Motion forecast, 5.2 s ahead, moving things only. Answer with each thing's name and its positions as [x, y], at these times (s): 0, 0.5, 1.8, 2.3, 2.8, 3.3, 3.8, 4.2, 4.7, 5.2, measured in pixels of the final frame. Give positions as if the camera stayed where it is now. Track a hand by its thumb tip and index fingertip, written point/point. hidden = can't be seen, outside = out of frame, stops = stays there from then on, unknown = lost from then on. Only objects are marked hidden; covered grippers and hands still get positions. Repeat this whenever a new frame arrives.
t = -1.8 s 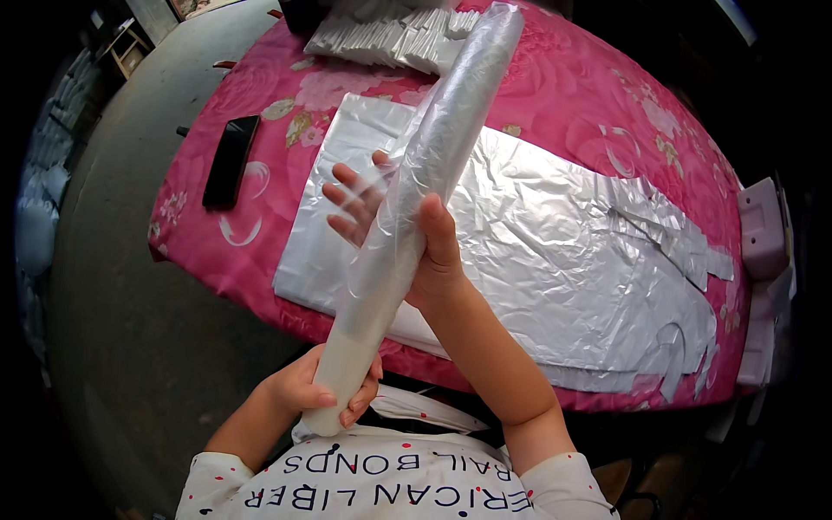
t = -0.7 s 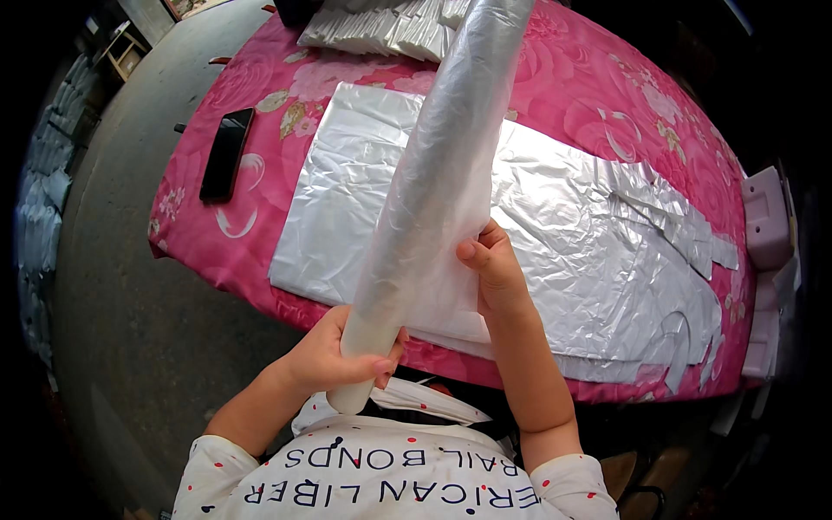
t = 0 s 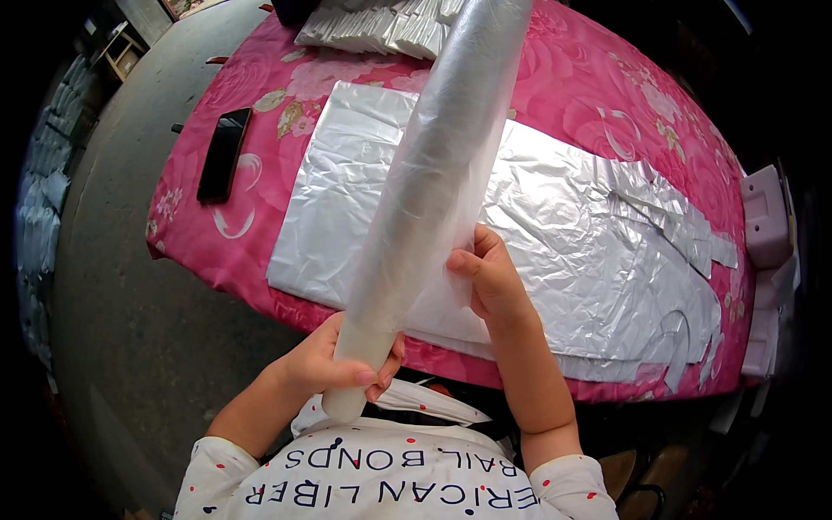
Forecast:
white plastic tube: [419, 208] [434, 216] [460, 230] [445, 218] [475, 233] [392, 276] [405, 307] [409, 299] [392, 319] [397, 321]
translucent plastic bag: [439, 169] [457, 178] [487, 193] [475, 181] [506, 202] [429, 237] [449, 270] [458, 262] [446, 277] [449, 279]
left hand: [371, 379]/[399, 353] [373, 393]/[407, 367] [335, 319]/[432, 378] [345, 327]/[426, 336] [375, 352]/[415, 322] [383, 330]/[374, 309] [386, 359]/[370, 330] [382, 360]/[369, 327] [364, 372]/[368, 350] [375, 376]/[366, 349]
right hand: [449, 259]/[433, 232] [428, 289]/[417, 258] [434, 333]/[391, 265] [415, 329]/[398, 296] [393, 336]/[397, 292] [415, 329]/[429, 292] [414, 282]/[432, 276] [557, 183]/[548, 183] [549, 190]/[531, 197] [512, 216]/[512, 230]

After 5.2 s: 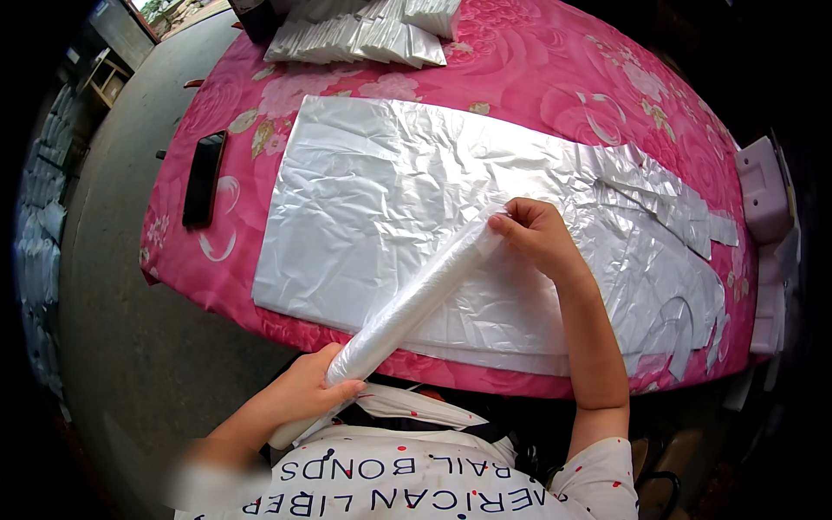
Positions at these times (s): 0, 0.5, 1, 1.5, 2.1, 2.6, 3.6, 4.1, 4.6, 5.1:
white plastic tube: [386, 330] [379, 343] [352, 359] [391, 299] [406, 247] [386, 251] [455, 159] stops
translucent plastic bag: [430, 286] [434, 286] [499, 243] [495, 239] [478, 233] [463, 238] [459, 256] [453, 257] stops
left hand: [364, 387]/[355, 360] [360, 389]/[363, 368] [302, 416]/[313, 396] [339, 322]/[350, 284] [420, 389]/[456, 321] [439, 398]/[459, 331] [411, 349]/[419, 339] [398, 350]/[402, 342] [427, 414]/[440, 399] [416, 412]/[413, 370]
right hand: [491, 215]/[494, 230] [502, 199]/[506, 217] [570, 162]/[572, 173] [540, 162]/[540, 167] [517, 144]/[526, 139] [481, 294]/[459, 252] [442, 380]/[457, 356] [449, 366]/[459, 356] [413, 350]/[414, 335] [459, 335]/[452, 319]

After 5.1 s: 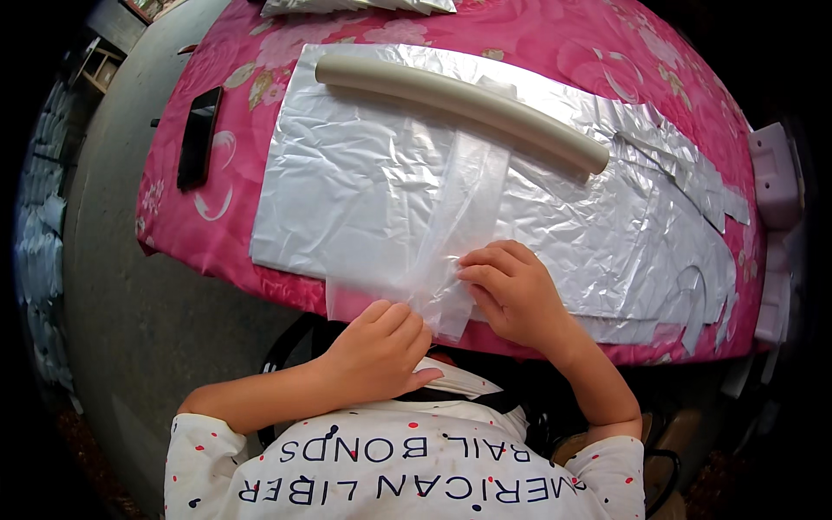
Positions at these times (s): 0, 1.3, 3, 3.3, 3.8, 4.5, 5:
left hand: [426, 376]/[422, 330] [388, 337]/[372, 278] [394, 298]/[389, 227] [407, 301]/[394, 234] [394, 301]/[387, 261] [398, 301]/[388, 299] [412, 314]/[404, 307]
right hand: [473, 291]/[466, 273] [434, 317]/[405, 290] [415, 339]/[426, 309] [399, 299]/[430, 269] [438, 271]/[443, 254] [432, 300]/[425, 285] [445, 299]/[436, 275]

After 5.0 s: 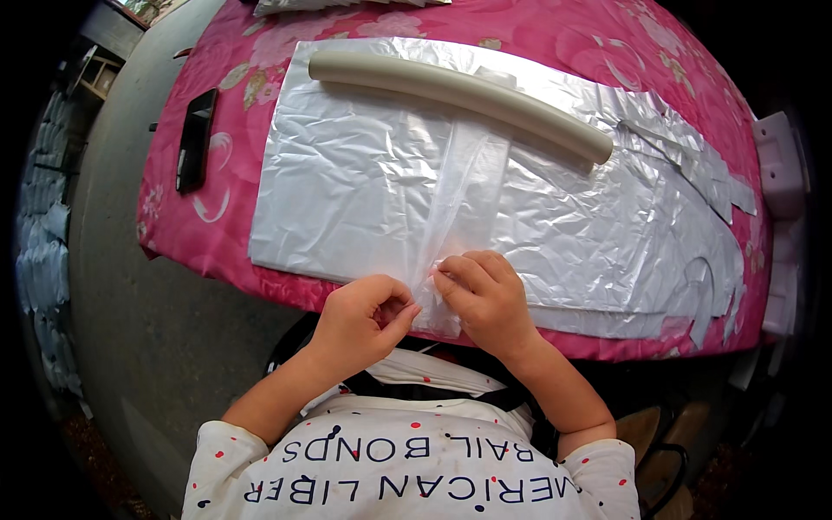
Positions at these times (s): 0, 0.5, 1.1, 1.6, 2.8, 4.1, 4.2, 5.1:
translucent plastic bag: [464, 199] [466, 201] [465, 204] [470, 201] [464, 215] stops
left hand: [414, 312]/[406, 304] [429, 327]/[426, 318] [418, 352]/[429, 345] [443, 284]/[477, 231] [430, 353]/[436, 283] [408, 349]/[426, 335] [413, 347]/[429, 336] [413, 334]/[421, 287]
right hand: [447, 295]/[438, 271] [443, 330]/[437, 304] [429, 315]/[419, 261] [429, 379]/[409, 318] [468, 324]/[457, 309] [446, 346]/[432, 331] [457, 357]/[439, 344] [448, 348]/[461, 315]

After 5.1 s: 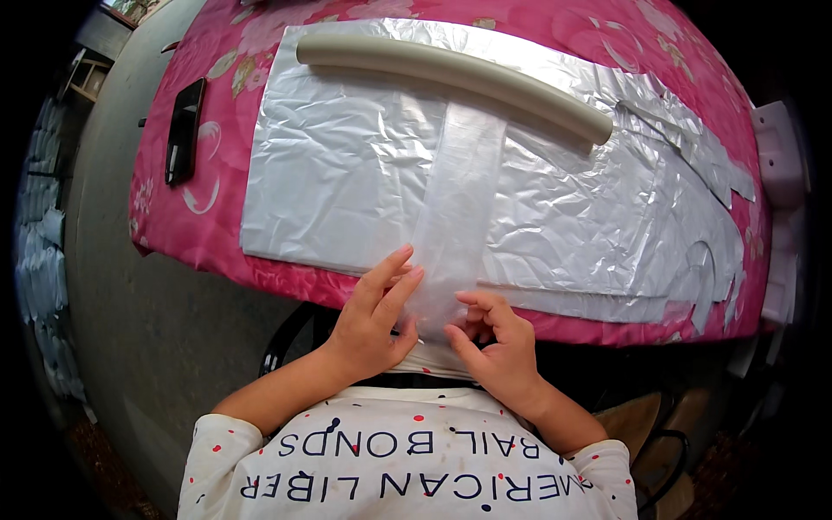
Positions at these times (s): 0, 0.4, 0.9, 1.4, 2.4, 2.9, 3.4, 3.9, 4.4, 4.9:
translucent plastic bag: [458, 201] [455, 202] [458, 203] [454, 201] [450, 194] [451, 194] [454, 201] [453, 205] [457, 206] [467, 226]
left hand: [412, 321]/[418, 271] [404, 346]/[406, 296] [415, 311]/[426, 286] [399, 308]/[420, 303] [436, 350]/[390, 263] [397, 294]/[397, 269] [406, 338]/[424, 331] [395, 317]/[439, 267] [411, 327]/[450, 309] [431, 363]/[468, 352]
right hand: [447, 335]/[460, 300] [412, 348]/[411, 306] [417, 356]/[416, 319] [439, 293]/[405, 263] [415, 261]/[411, 254] [417, 266]/[413, 259] [438, 280]/[427, 274] [449, 323]/[440, 313] [454, 283]/[431, 251] [462, 290]/[443, 266]

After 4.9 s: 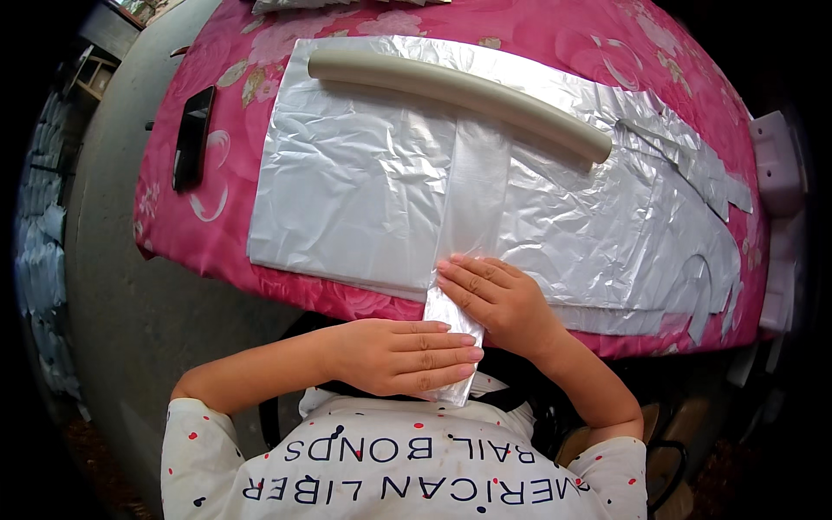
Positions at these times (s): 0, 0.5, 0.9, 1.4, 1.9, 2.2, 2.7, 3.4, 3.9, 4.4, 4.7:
translucent plastic bag: [469, 240] [479, 240] [478, 242] [483, 199] [488, 198] [485, 188] [487, 197] [484, 199] [494, 205] [493, 183] [444, 192]
left hand: [433, 373]/[469, 362] [434, 318]/[451, 291] [450, 314]/[466, 284] [473, 280]/[482, 213] [490, 283]/[484, 205] [468, 269]/[479, 200] [458, 253]/[483, 217] [462, 214]/[448, 157] [512, 250]/[489, 160] [499, 278]/[514, 201] [397, 340]/[406, 348]
right hand: [463, 303]/[445, 279] [479, 310]/[464, 287] [493, 302]/[480, 281] [487, 227]/[496, 256] [488, 254]/[503, 236] [495, 259]/[490, 204] [514, 240]/[493, 211] [500, 204]/[503, 226] [494, 204]/[503, 227] [507, 219]/[517, 189] [412, 231]/[416, 170]

